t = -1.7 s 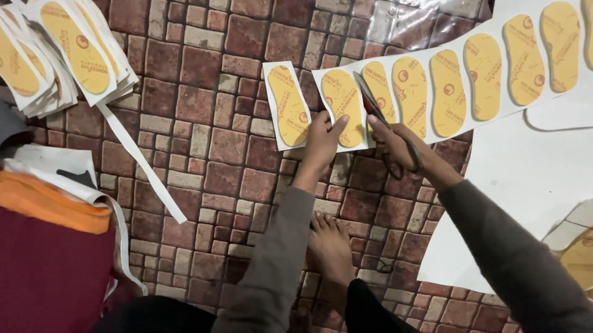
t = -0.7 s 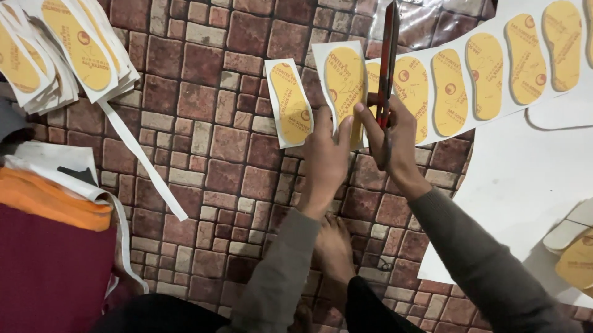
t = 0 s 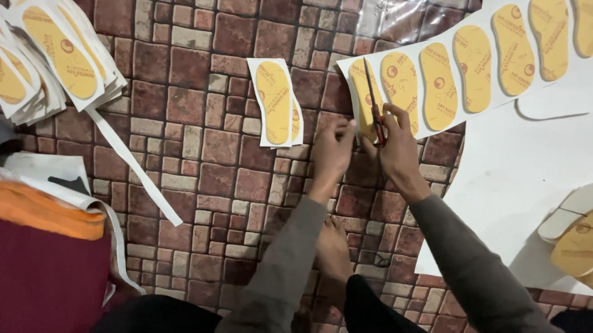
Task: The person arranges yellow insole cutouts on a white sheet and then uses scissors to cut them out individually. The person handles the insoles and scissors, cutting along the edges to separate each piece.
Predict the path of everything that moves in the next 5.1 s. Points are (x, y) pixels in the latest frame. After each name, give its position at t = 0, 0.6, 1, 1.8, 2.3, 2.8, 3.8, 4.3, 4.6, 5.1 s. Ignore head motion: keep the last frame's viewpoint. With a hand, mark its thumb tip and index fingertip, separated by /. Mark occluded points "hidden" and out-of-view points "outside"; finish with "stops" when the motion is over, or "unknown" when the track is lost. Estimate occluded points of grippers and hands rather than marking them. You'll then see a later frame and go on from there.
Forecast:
scissors with red and black handles: (375, 113) (368, 207) (364, 178) (376, 163) (380, 148) (376, 142) (383, 121) (386, 130) (381, 181) (369, 178)
white sheet with a row of yellow insoles: (468, 72) (444, 83) (446, 81) (442, 82) (441, 82) (440, 82) (455, 77) (444, 85) (427, 82) (429, 82)
yellow insole on white backing: (366, 100) (338, 111) (341, 108) (338, 110) (337, 110) (335, 110) (286, 100) (273, 108) stops
yellow insole on white backing: (400, 93) (371, 107) (374, 104) (371, 106) (370, 106) (369, 103) (363, 107) (363, 114) (339, 107) (338, 111)
yellow insole on white backing: (438, 87) (410, 98) (411, 96) (408, 98) (406, 98) (405, 98) (401, 99) (394, 105) (375, 102) (377, 105)
yellow insole on white backing: (473, 69) (444, 81) (445, 79) (442, 81) (440, 82) (439, 82) (435, 86) (424, 95) (408, 88) (410, 89)
yellow insole on white backing: (512, 50) (483, 62) (485, 63) (481, 64) (479, 64) (478, 64) (472, 67) (460, 75) (446, 73) (449, 73)
left hand: (356, 121)/(349, 121) (339, 131)/(325, 129) (355, 118)/(351, 126) (349, 121)/(344, 126) (345, 122)/(325, 105) (344, 122)/(326, 106) (296, 118)/(268, 98) (381, 123)/(354, 120) (339, 111)/(335, 112) (343, 118)/(333, 115)
right hand: (360, 136)/(376, 131) (351, 205)/(351, 209) (360, 176)/(346, 191) (375, 167)/(375, 193) (369, 145)/(381, 169) (358, 142)/(371, 167) (356, 127)/(375, 135) (363, 154)/(378, 143) (357, 190)/(375, 204) (358, 178)/(358, 202)

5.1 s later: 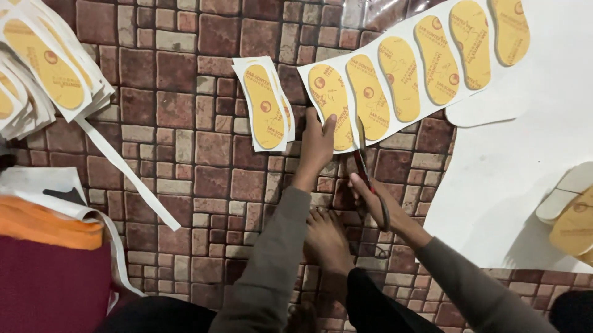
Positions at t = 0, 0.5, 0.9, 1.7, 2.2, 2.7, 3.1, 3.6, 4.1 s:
scissors with red and black handles: (364, 171) (366, 169) (367, 156) (367, 131) (370, 113) (363, 103) (365, 109) (390, 135) (372, 177)
white sheet with a row of yellow insoles: (418, 70) (417, 71) (419, 71) (416, 72) (412, 71) (420, 71) (422, 70) (411, 79) (409, 79)
yellow insole on white backing: (330, 105) (329, 106) (333, 109) (329, 108) (328, 109) (332, 117) (262, 94) (252, 98) (252, 98)
yellow insole on white backing: (368, 97) (366, 97) (368, 99) (365, 98) (363, 98) (363, 103) (355, 106) (351, 110) (341, 110)
yellow insole on white backing: (399, 79) (398, 79) (400, 81) (396, 81) (393, 80) (393, 85) (388, 87) (377, 93) (373, 94)
yellow insole on white backing: (437, 60) (436, 60) (437, 61) (434, 60) (431, 61) (429, 66) (423, 69) (411, 78) (411, 75)
left hand: (334, 112)/(325, 110) (336, 115)/(325, 111) (338, 118)/(327, 113) (334, 117)/(325, 113) (330, 116)/(324, 112) (333, 124)/(329, 116) (267, 112)/(258, 105) (365, 119)/(361, 127) (353, 122)/(345, 119)
right hand: (353, 172)/(355, 196) (353, 175)/(360, 200) (356, 154)/(358, 184) (358, 130)/(367, 157) (360, 120)/(375, 142) (346, 102)/(366, 123) (349, 132)/(372, 128) (358, 157)/(370, 139) (360, 174)/(350, 187)

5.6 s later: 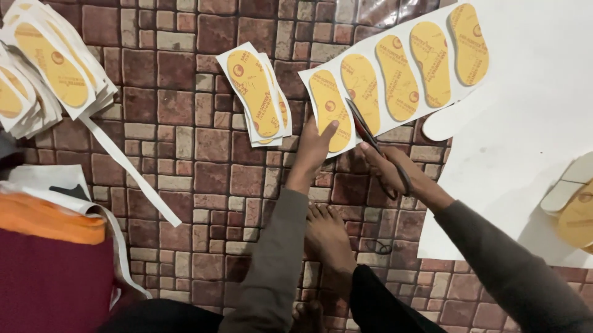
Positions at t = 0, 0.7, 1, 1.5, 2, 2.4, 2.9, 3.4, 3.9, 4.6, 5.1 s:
scissors with red and black handles: (371, 142) (359, 120) (357, 110) (374, 107) (395, 133) (364, 185) (363, 172) (362, 155) (361, 138) (365, 108) (364, 103)
white sheet with a row of yellow insoles: (397, 79) (396, 82) (396, 83) (412, 77) (383, 89) (376, 89) (377, 89) (378, 91) (377, 93) (381, 91) (398, 88)
yellow insole on white backing: (330, 109) (332, 117) (335, 121) (271, 92) (260, 98) stops
yellow insole on white backing: (361, 94) (364, 98) (365, 98) (362, 103) (341, 117) (325, 110) (327, 112) (327, 115) (329, 115) (332, 117) (292, 101)
yellow insole on white backing: (397, 78) (396, 82) (396, 83) (397, 83) (367, 98) (359, 94) (362, 95) stops
left hand: (338, 119)/(334, 116) (340, 125)/(340, 121) (341, 130)/(341, 122) (289, 109)/(261, 106) (351, 122)/(351, 130) (333, 114)/(318, 105) (331, 116)/(322, 110) (339, 117)/(329, 110) (338, 118)/(331, 111) (338, 119)/(339, 118) (306, 116)/(285, 101)
right hand: (359, 140)/(370, 167) (336, 115)/(355, 149) (326, 108)/(349, 138) (357, 128)/(377, 128) (353, 164)/(367, 143) (348, 189)/(343, 207) (346, 169)/(348, 189) (347, 154)/(350, 183) (341, 131)/(345, 165) (354, 109)/(370, 134) (346, 124)/(364, 127)

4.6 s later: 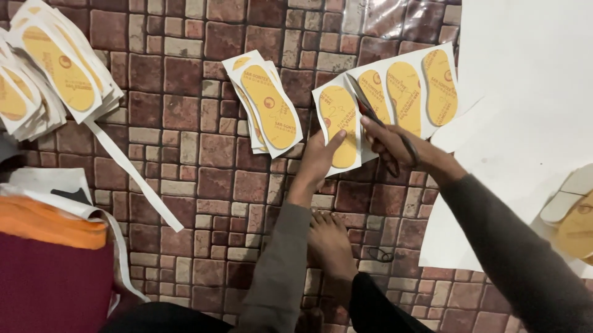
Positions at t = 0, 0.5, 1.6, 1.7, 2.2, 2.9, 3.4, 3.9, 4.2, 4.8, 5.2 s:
scissors with red and black handles: (372, 118) (371, 113) (369, 192) (370, 174) (374, 162) (376, 156) (377, 149) (376, 149) (371, 139) (371, 132) (370, 131)
white sheet with a row of yellow insoles: (388, 102) (405, 100) (357, 86) (361, 88) (361, 90) (368, 99) (370, 103) (368, 103) (370, 108) (373, 111) (374, 115)
yellow insole on white backing: (338, 126) (300, 109) (266, 100) stops
yellow insole on white backing: (373, 105) (372, 105) (329, 102) (333, 105) (331, 107) (336, 111) (337, 114) (336, 114) (339, 120) (341, 123) (342, 128)
left hand: (346, 129)/(346, 127) (314, 125)/(293, 110) (353, 111)/(341, 113) (354, 116)/(344, 117) (346, 114)/(339, 111) (349, 120)/(343, 120) (352, 123)/(345, 122) (348, 123)/(343, 122) (352, 131)/(347, 129) (351, 133)/(350, 128) (352, 138)/(353, 133)
right hand: (362, 119)/(377, 144) (353, 133)/(370, 136) (354, 191)/(345, 206) (358, 173)/(345, 179) (364, 161)/(366, 186) (367, 155)/(374, 180) (368, 146)/(375, 170) (357, 146)/(373, 174) (354, 139)/(367, 167) (356, 134)/(367, 159) (341, 115)/(344, 149)

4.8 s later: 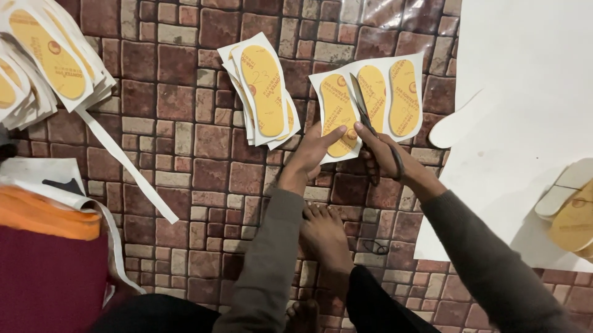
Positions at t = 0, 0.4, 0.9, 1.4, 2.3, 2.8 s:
scissors with red and black handles: (368, 124) (368, 122) (365, 112) (381, 106) (367, 134) (363, 150)
white sheet with a row of yellow insoles: (371, 103) (371, 106) (376, 106) (386, 112) (334, 78) (345, 80)
yellow insole on white backing: (338, 115) (340, 120) (340, 122) (302, 94) (253, 84) (253, 84)
left hand: (348, 124)/(347, 120) (349, 130)/(350, 124) (347, 131)/(347, 126) (314, 119)/(302, 115) (325, 96)/(320, 93) (338, 101)/(323, 97)
right hand: (353, 126)/(364, 151) (338, 105)/(341, 141) (352, 112)/(359, 143) (359, 124)/(377, 123) (339, 142)/(350, 141) (349, 150)/(342, 165)

